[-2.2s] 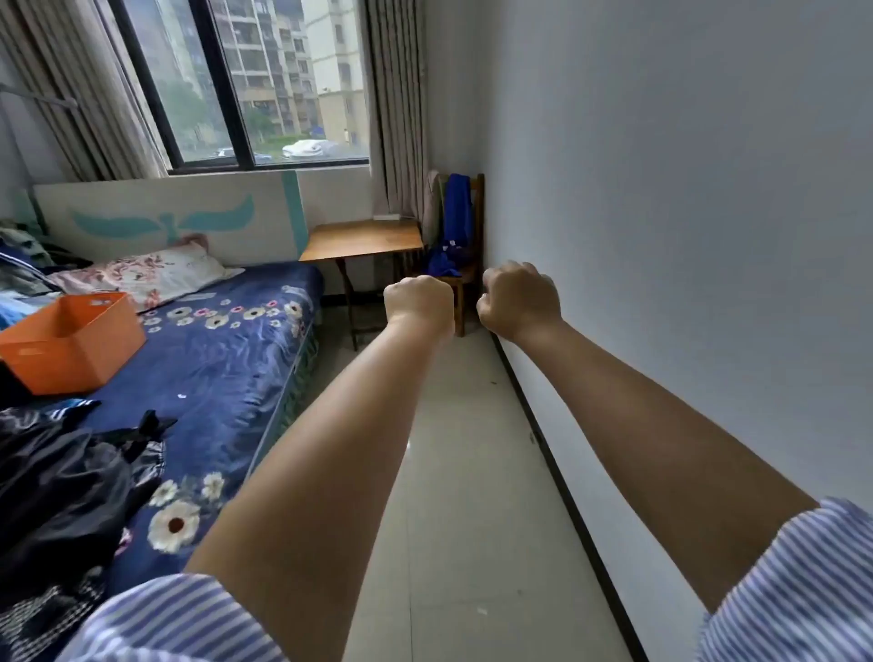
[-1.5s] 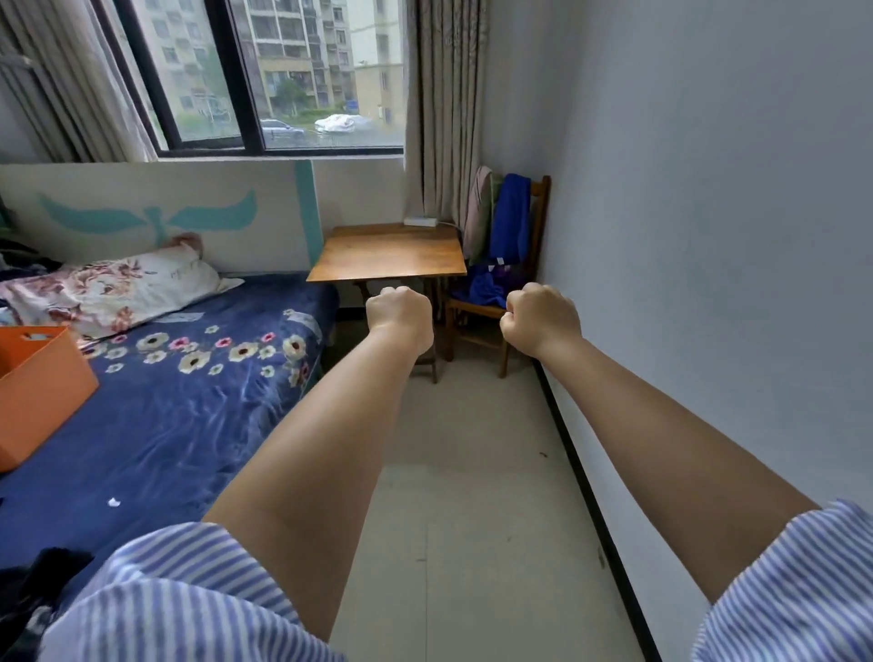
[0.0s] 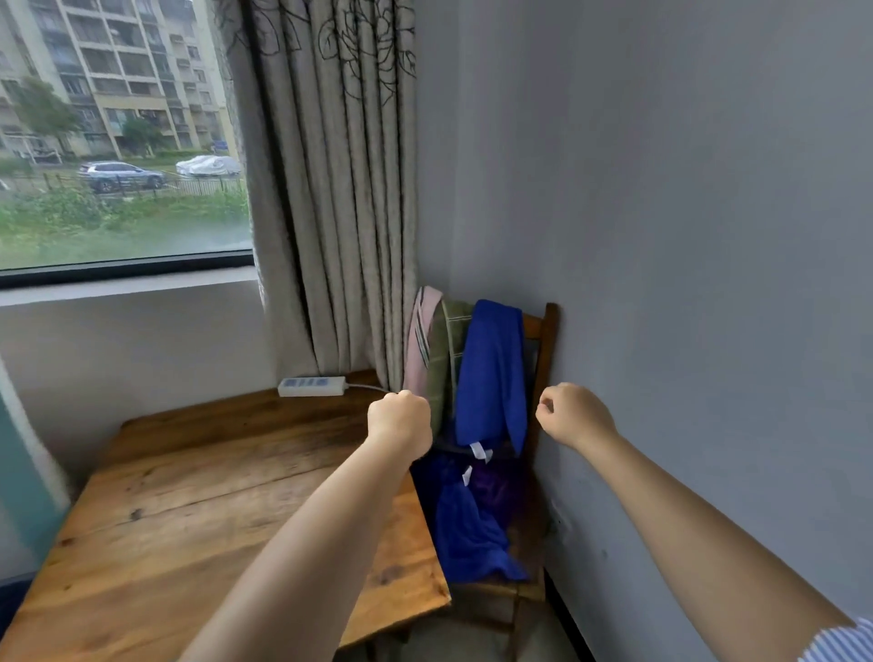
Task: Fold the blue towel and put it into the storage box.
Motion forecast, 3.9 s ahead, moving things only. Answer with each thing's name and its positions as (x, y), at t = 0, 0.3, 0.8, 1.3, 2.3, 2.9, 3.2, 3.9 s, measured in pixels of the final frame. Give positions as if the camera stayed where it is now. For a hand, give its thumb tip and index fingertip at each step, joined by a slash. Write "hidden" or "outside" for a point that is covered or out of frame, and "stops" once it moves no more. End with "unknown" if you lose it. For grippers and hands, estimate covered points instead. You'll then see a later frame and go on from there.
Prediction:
blue towel: (492, 375) (492, 375) (492, 375) (493, 366) (404, 321) (215, 467) (245, 532) (258, 544)
left hand: (414, 419)/(414, 411) (447, 345)/(444, 345) (473, 319)/(468, 327) (473, 320)/(474, 322) (346, 261)/(346, 275) (153, 431)/(154, 438) (196, 563)/(195, 578) (209, 580)/(202, 594)
right hand: (546, 400)/(547, 406) (537, 334)/(541, 346) (512, 306)/(520, 315) (514, 311)/(516, 317) (421, 238)/(424, 250) (282, 374)/(283, 379) (325, 480)/(326, 485) (329, 507)/(336, 507)

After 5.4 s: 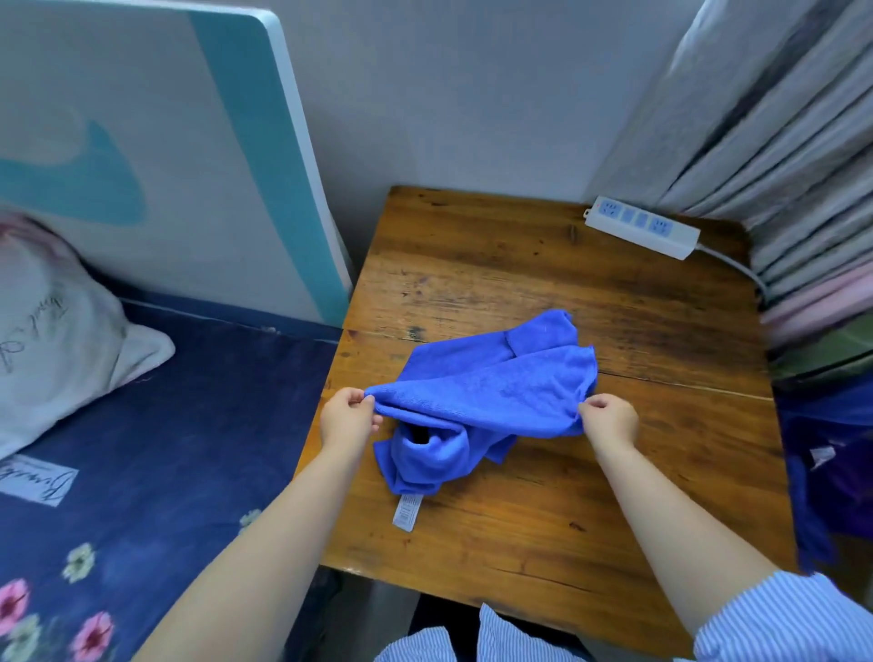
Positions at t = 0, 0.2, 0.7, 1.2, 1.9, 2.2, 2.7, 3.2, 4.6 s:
blue towel: (480, 399) (479, 397) (554, 188) (544, 273) (516, 399) (515, 414) (515, 414) (526, 405) (519, 393)
left hand: (364, 395)/(368, 395) (361, 346)/(366, 343) outside (389, 253)/(389, 268) (376, 477)/(364, 475) (362, 462)/(356, 464) (443, 342)/(442, 344) (479, 308)/(484, 307) (437, 299)/(436, 300)
right hand: (587, 408)/(582, 409) (645, 357)/(647, 348) outside (724, 290)/(723, 305) (648, 538)/(662, 542) (642, 527)/(643, 523) (602, 376)/(598, 385) (596, 322)/(578, 302) (617, 318)/(610, 323)

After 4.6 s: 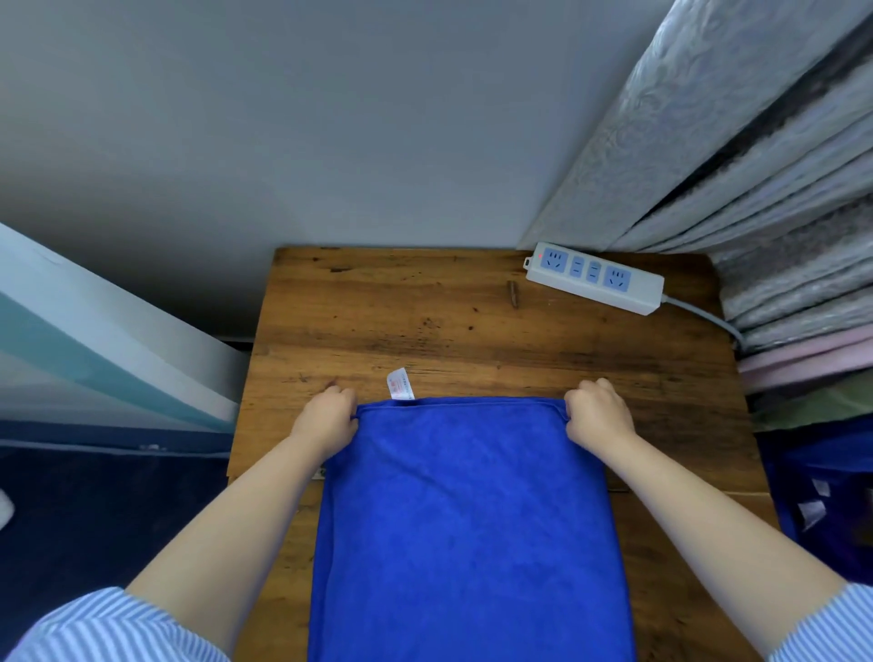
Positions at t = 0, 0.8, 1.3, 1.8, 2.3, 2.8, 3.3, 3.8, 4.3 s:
blue towel: (471, 530) (481, 634) (489, 616) (493, 587) (440, 503) (403, 436) (437, 584) (440, 564) (443, 515)
left hand: (351, 414)/(348, 415) (300, 455)/(294, 471) (144, 395)/(183, 357) outside (47, 295)/(105, 265) (86, 446)/(109, 416) outside outside (288, 503)/(291, 525)
right hand: (580, 412)/(572, 415) (641, 471)/(675, 488) outside/(836, 384) outside (826, 304)/(775, 271) (724, 442)/(703, 416) outside outside (587, 490)/(585, 499)

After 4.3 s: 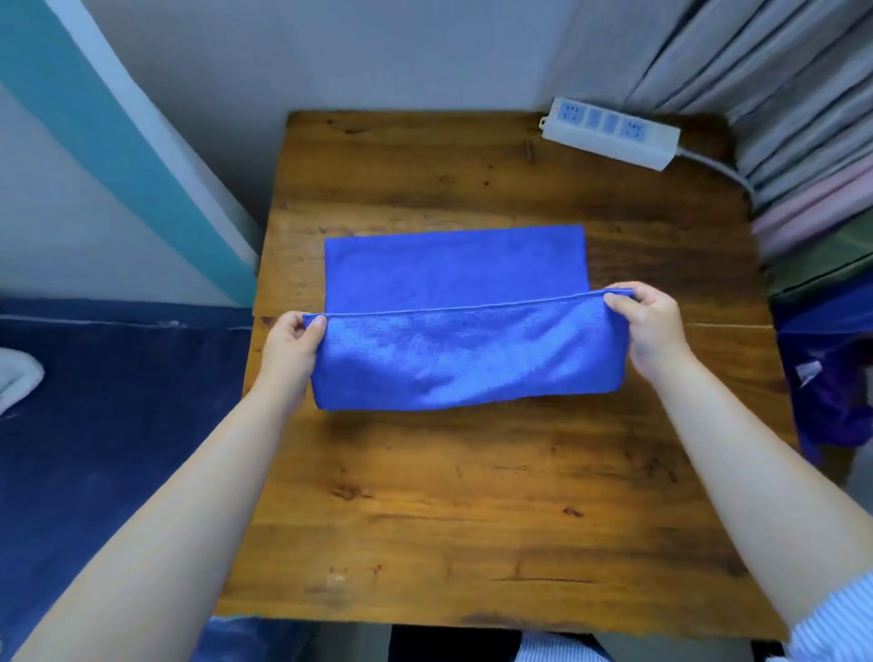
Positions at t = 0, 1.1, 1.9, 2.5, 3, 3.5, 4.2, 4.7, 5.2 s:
blue towel: (467, 321) (463, 299) (458, 299) (460, 294) (461, 294) (471, 292) (510, 305) (483, 292) (461, 309)
left hand: (319, 316)/(323, 327) (331, 235)/(328, 244) (411, 276)/(398, 243) (426, 334)/(403, 295) (405, 325)/(383, 291) (536, 254)/(564, 231) (568, 215)/(582, 213) (491, 192)/(497, 185) (391, 258)/(403, 256)
right hand: (602, 300)/(601, 297) (574, 219)/(572, 224) (475, 259)/(479, 227) (451, 329)/(459, 290) (582, 335)/(612, 307) (575, 339)/(594, 322) (647, 288)/(631, 288) (595, 267)/(583, 247) (475, 385)/(465, 373)

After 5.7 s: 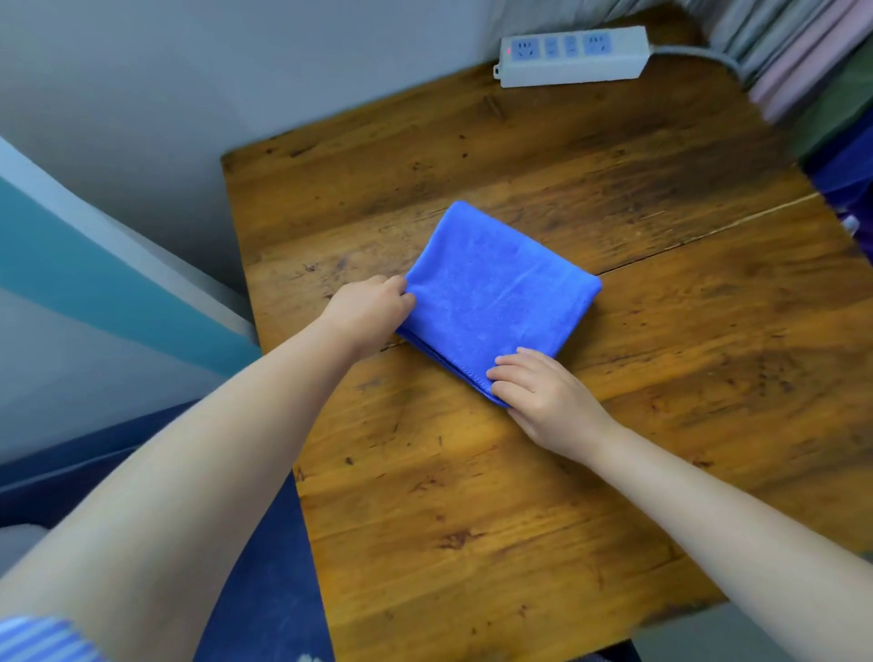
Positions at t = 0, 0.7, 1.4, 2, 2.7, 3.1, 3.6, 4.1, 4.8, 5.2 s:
blue towel: (496, 298) (499, 316) (490, 309) (484, 323) outside outside hidden hidden hidden outside
left hand: (382, 305)/(391, 301) (471, 244)/(478, 212) (425, 247)/(412, 206) (433, 247)/(446, 235) outside unknown
right hand: (513, 402)/(504, 393) (571, 280)/(562, 246) (566, 283)/(580, 246) (554, 296)/(554, 285) (241, 659)/(176, 632) outside unknown

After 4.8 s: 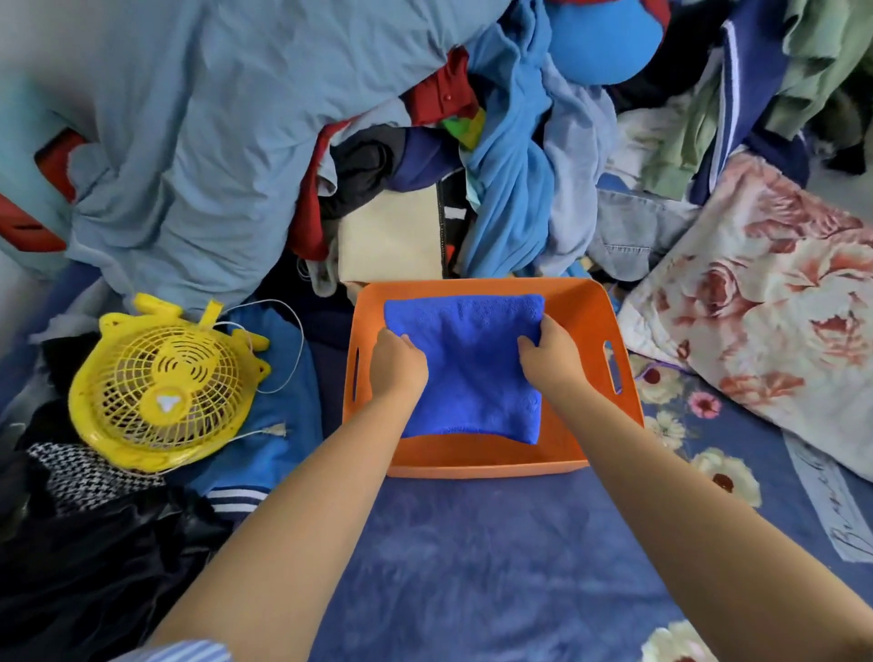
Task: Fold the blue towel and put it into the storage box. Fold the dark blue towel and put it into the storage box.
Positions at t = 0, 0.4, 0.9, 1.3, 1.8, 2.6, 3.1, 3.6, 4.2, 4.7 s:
blue towel: (467, 366) (449, 395) (437, 391) (436, 389) (425, 394) (425, 394) hidden hidden hidden hidden
left hand: (396, 332)/(390, 339) (405, 376)/(382, 365) (393, 377)/(380, 348) (407, 382)/(413, 355) (428, 322)/(433, 308) unknown
right hand: (524, 336)/(522, 332) (484, 365)/(491, 366) (468, 365)/(478, 365) (463, 391)/(483, 365) (548, 310)/(542, 303) unknown

